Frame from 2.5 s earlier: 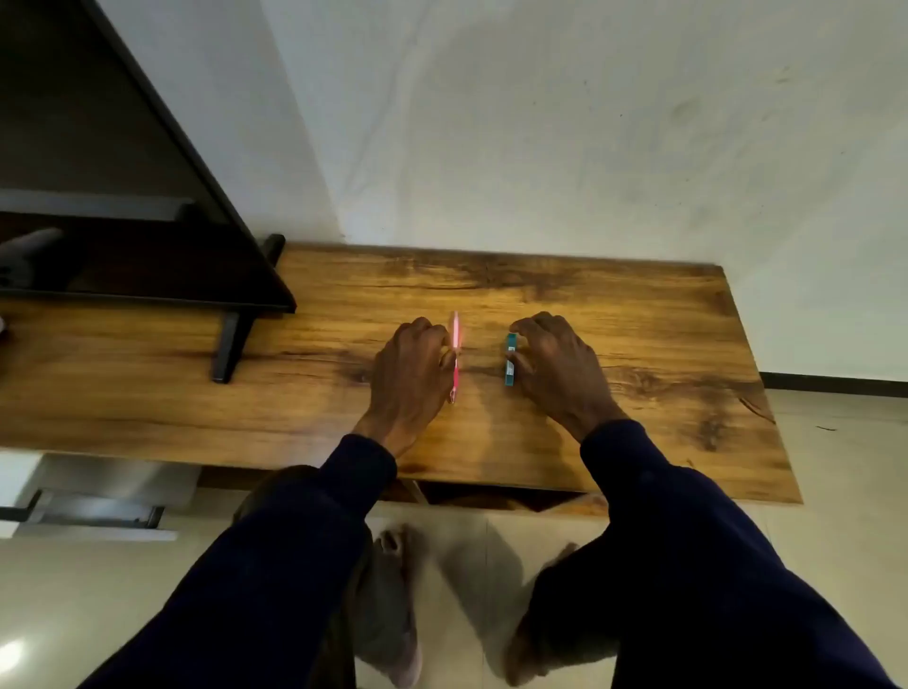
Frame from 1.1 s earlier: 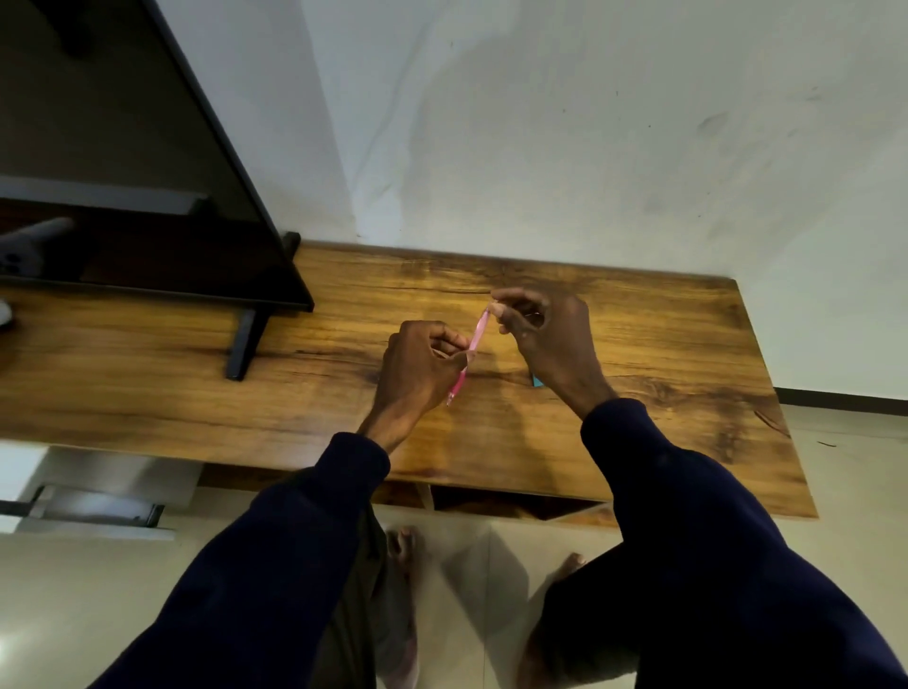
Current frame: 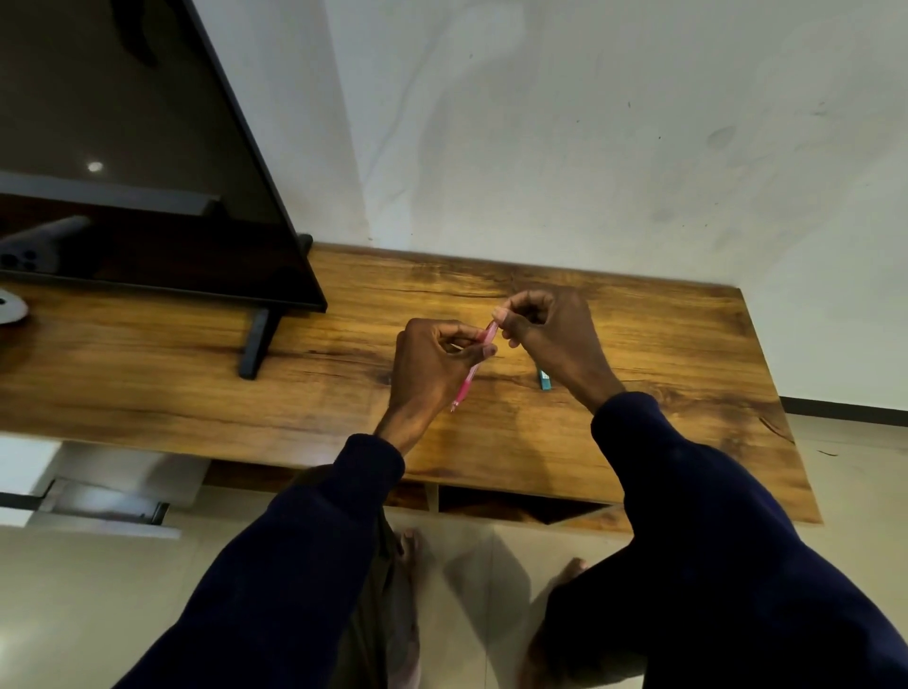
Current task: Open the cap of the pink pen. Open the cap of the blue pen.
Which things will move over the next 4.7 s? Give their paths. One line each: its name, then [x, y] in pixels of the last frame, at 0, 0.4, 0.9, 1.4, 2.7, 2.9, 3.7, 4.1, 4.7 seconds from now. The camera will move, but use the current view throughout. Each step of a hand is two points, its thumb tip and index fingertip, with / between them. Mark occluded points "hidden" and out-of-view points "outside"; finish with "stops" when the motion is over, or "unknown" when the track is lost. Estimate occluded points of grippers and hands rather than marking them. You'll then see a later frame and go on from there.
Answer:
pink mechanical pencil: [474, 365] [473, 363] [465, 360] [449, 366] [451, 364] [453, 364] [438, 372] [441, 371] [455, 373]
small pink pencil cap: [498, 318] [500, 312] [493, 308] hidden [498, 342] stops
tiny eraser plug: hidden hidden hidden [466, 320] [471, 315] [476, 315] [485, 351] stops
left hand: [490, 348]/[482, 330] [493, 341]/[483, 325] [485, 336]/[476, 321] [459, 352]/[450, 338] [463, 343]/[458, 329] [467, 344]/[460, 329] [447, 354]/[439, 343] [449, 353]/[439, 340] [461, 355]/[455, 338]
right hand: [498, 311]/[498, 317] [498, 302]/[495, 314] [496, 301]/[491, 311] [502, 329]/[501, 330] [480, 312]/[481, 309] [481, 310]/[483, 311] [493, 347]/[490, 354] [506, 333]/[503, 337] [543, 352]/[549, 351]

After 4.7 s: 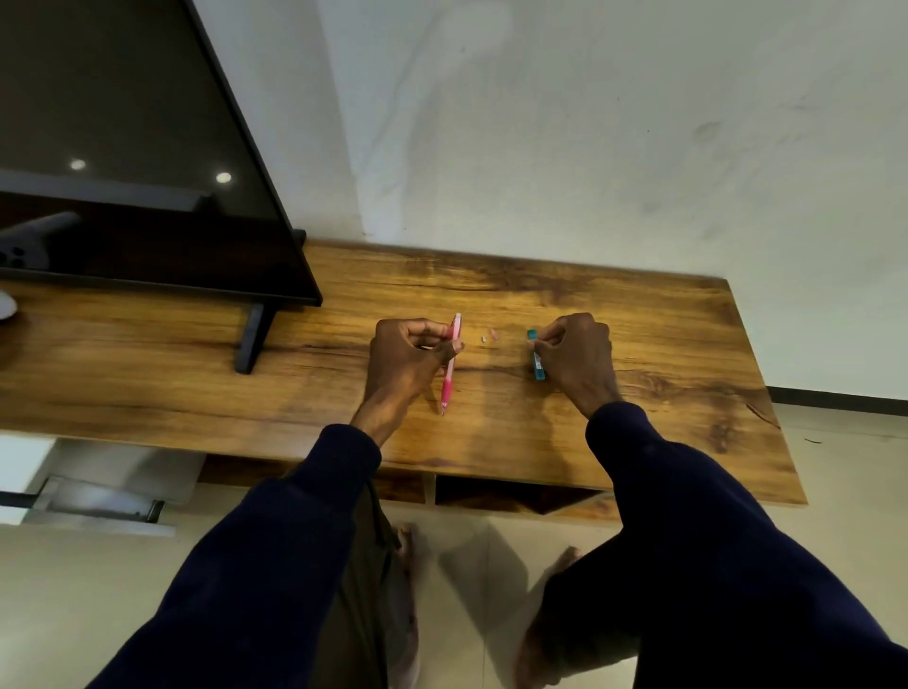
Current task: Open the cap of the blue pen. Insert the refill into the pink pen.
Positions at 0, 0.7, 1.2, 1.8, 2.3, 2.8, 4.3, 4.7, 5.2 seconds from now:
teal lead refill case: [538, 359] [537, 360] [527, 354] [508, 345] [498, 343] [487, 359] [479, 331] [473, 340] [492, 364]
small teal case cap: [532, 335] [533, 336] [518, 335] [517, 316] [506, 319] hidden hidden hidden [535, 355]
thin pencil lead: hidden hidden hidden hidden hidden hidden hidden [507, 343] [536, 334]
left hand: [457, 346]/[450, 330] [468, 352]/[455, 340] [462, 349]/[451, 340] [494, 359]/[487, 339] [496, 359]/[489, 340] [488, 364]/[482, 347] [470, 329]/[490, 313] [477, 330]/[471, 320] [499, 360]/[495, 366]
right hand: [537, 343]/[542, 342] [529, 346]/[546, 334] [525, 348]/[534, 337] [505, 337]/[514, 340] [504, 319]/[508, 321] [538, 302]/[539, 306] [509, 355]/[494, 346] [519, 351]/[516, 350] [542, 337]/[542, 337]

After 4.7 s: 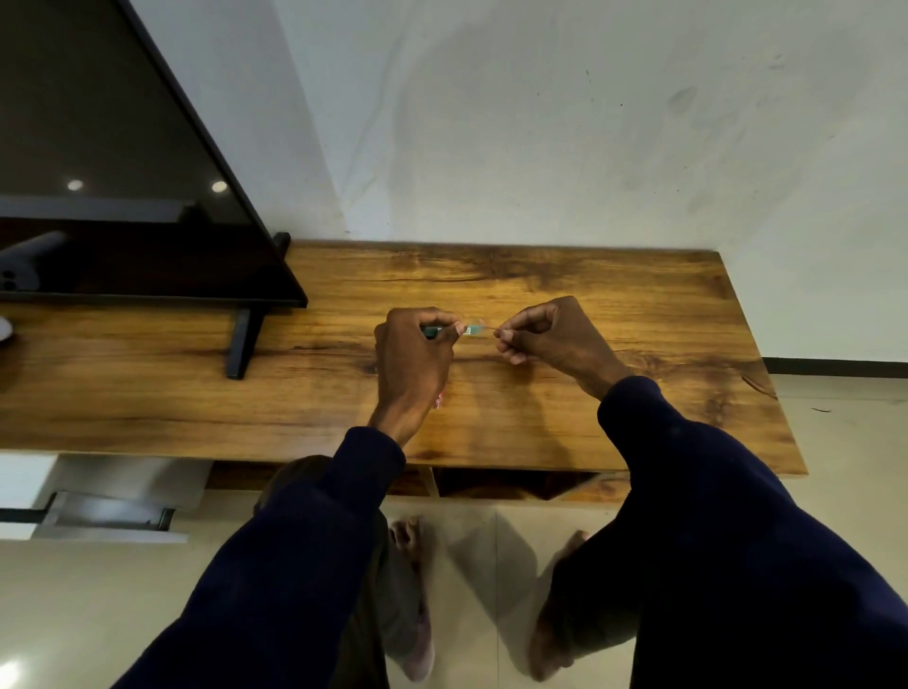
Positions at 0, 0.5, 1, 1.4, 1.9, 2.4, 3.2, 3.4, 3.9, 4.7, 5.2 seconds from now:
pink mechanical pencil: [442, 361] [442, 361] [442, 361] [442, 361] [440, 361] [450, 337] [450, 330] [452, 327] [452, 329] [450, 326] [440, 338]
teal lead refill case: [454, 331] [477, 354] [493, 362] [487, 366] stops
thin pencil lead: [492, 331] [523, 321] [519, 306] [513, 304] [507, 307] [475, 283] [474, 275] [476, 272] [480, 265] hidden hidden
left hand: [460, 320]/[454, 311] [485, 349]/[482, 355] [503, 349]/[490, 353] [444, 331]/[436, 342] [454, 341]/[439, 349] [463, 324]/[453, 314] [471, 318]/[457, 291] [475, 316]/[461, 288] [468, 317]/[455, 296] [470, 316]/[456, 294] [453, 327]/[440, 315]
right hand: [505, 338]/[503, 338] [529, 323]/[529, 323] [518, 317]/[517, 312] [509, 316]/[511, 310] [504, 314]/[506, 309] [479, 274]/[480, 275] [474, 275]/[476, 275] [476, 275]/[477, 274] [480, 270]/[479, 269] [471, 284]/[469, 281] [503, 298]/[500, 295]

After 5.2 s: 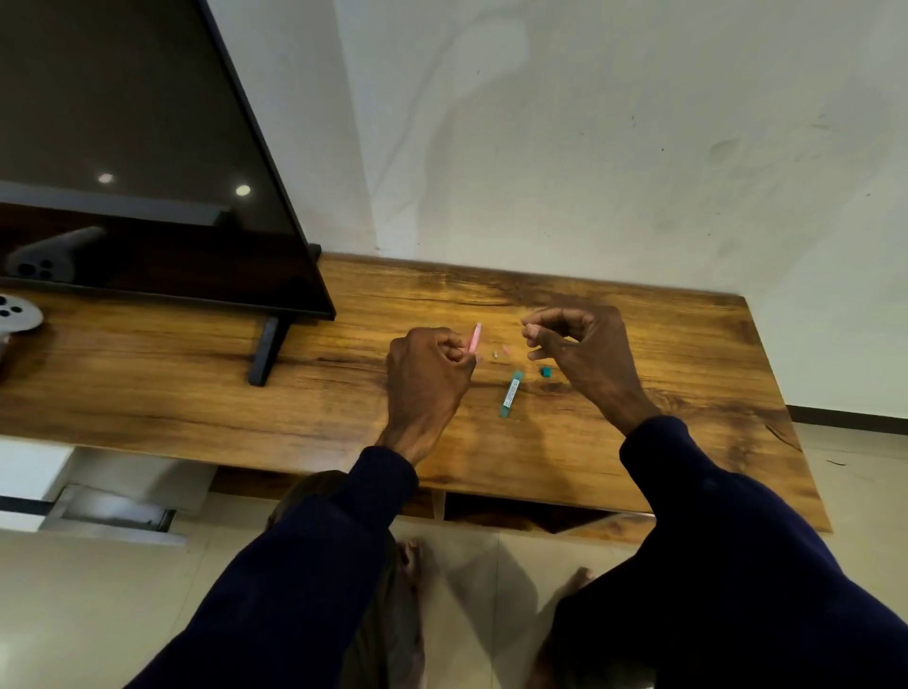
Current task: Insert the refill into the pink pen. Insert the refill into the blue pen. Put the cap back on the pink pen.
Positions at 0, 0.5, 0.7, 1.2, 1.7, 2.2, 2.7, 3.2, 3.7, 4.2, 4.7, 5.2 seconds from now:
pink mechanical pencil: [467, 362] [462, 376] stops
teal lead refill case: [511, 393] [511, 393] [511, 393] [512, 391] [509, 391] [519, 363] [515, 362] [513, 362] [534, 369] [539, 387] stops
small teal case cap: [546, 371] [546, 371] [548, 372] [546, 376] [540, 356] [534, 331] [530, 330] [525, 331] [543, 336] [542, 362] hidden hidden
left hand: [481, 353]/[468, 340] [473, 362]/[467, 364] [476, 361]/[462, 348] [527, 392]/[512, 383] [516, 387]/[507, 377] [517, 363]/[511, 354] [516, 357]/[512, 347] [514, 354]/[509, 348] [485, 368]/[483, 359] [467, 365]/[459, 360] [465, 357]/[457, 352] [469, 357]/[465, 361]
right hand: [532, 328]/[529, 324] [559, 364]/[557, 355] [547, 368]/[549, 355] [547, 375]/[543, 374] [542, 364]/[544, 361] [535, 328]/[535, 325] [532, 327]/[533, 323] [531, 330]/[527, 324] [542, 338]/[542, 330] [540, 356]/[542, 352] [532, 351]/[530, 344] [499, 350]/[502, 346]

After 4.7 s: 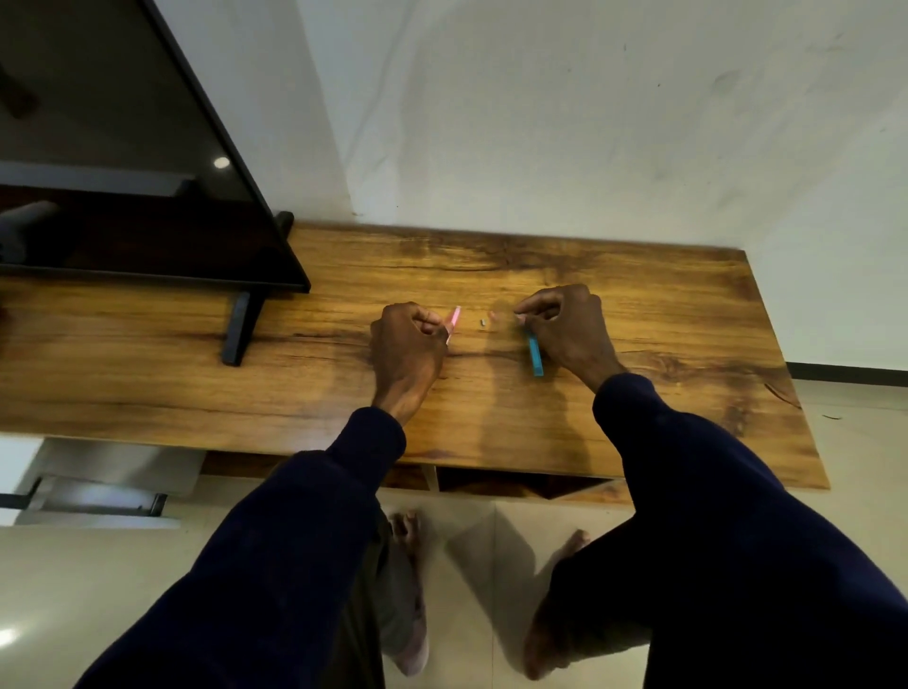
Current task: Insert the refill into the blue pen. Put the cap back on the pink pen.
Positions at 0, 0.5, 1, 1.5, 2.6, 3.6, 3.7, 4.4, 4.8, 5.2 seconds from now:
pink mechanical pencil: [444, 345] [442, 345] [448, 334] [459, 320] [466, 290] [461, 292] [460, 292] [460, 299] [439, 323] [444, 324]
tiny eraser plug: [482, 322] [481, 323] [477, 322] [485, 268] [490, 235] [492, 249] [491, 249] [487, 257] [455, 263] [457, 278]
left hand: [450, 325]/[442, 321] [455, 326]/[451, 330] [460, 308]/[450, 302] [470, 300]/[455, 283] [470, 279]/[464, 253] [470, 276]/[470, 245] [468, 276]/[469, 247] [466, 285]/[466, 258] [440, 301]/[441, 288] [438, 309]/[444, 301]
right hand: [521, 317]/[519, 310] [486, 317]/[490, 313] [484, 318]/[489, 317] [494, 270]/[490, 265] [502, 236]/[496, 233] [503, 243]/[498, 240] [502, 242]/[497, 241] [495, 254]/[493, 245] [512, 274]/[504, 267] [504, 320]/[494, 316]

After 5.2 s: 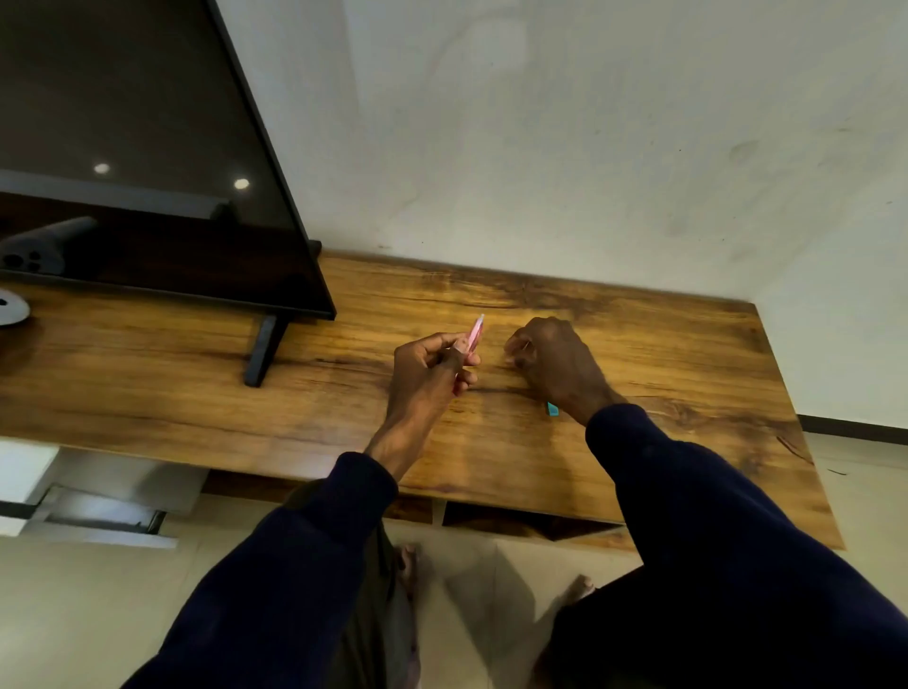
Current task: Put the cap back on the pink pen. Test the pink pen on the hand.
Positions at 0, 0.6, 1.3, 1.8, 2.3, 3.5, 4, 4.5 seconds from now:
pink mechanical pencil: [465, 359] [471, 358] [486, 356] [483, 358] [481, 361] [532, 341] [582, 328] [587, 320]
small pink pencil cap: [509, 357] [518, 324] [527, 311] [525, 311] [523, 320] [571, 293] [651, 279] [648, 265]
tiny eraser plug: [482, 317] [491, 317] [519, 315] hidden hidden hidden hidden hidden
left hand: [461, 345]/[466, 337] [476, 354]/[470, 336] [491, 348]/[489, 331] [490, 348]/[490, 330] [486, 351]/[490, 333] [501, 370]/[510, 365] [488, 361]/[515, 385] [495, 360]/[528, 383]
right hand: [521, 357]/[511, 353] [524, 325]/[517, 320] [538, 306]/[527, 302] [536, 306]/[525, 301] [530, 310]/[519, 308] [567, 289]/[544, 296] [641, 262]/[620, 314] [631, 248]/[621, 310]

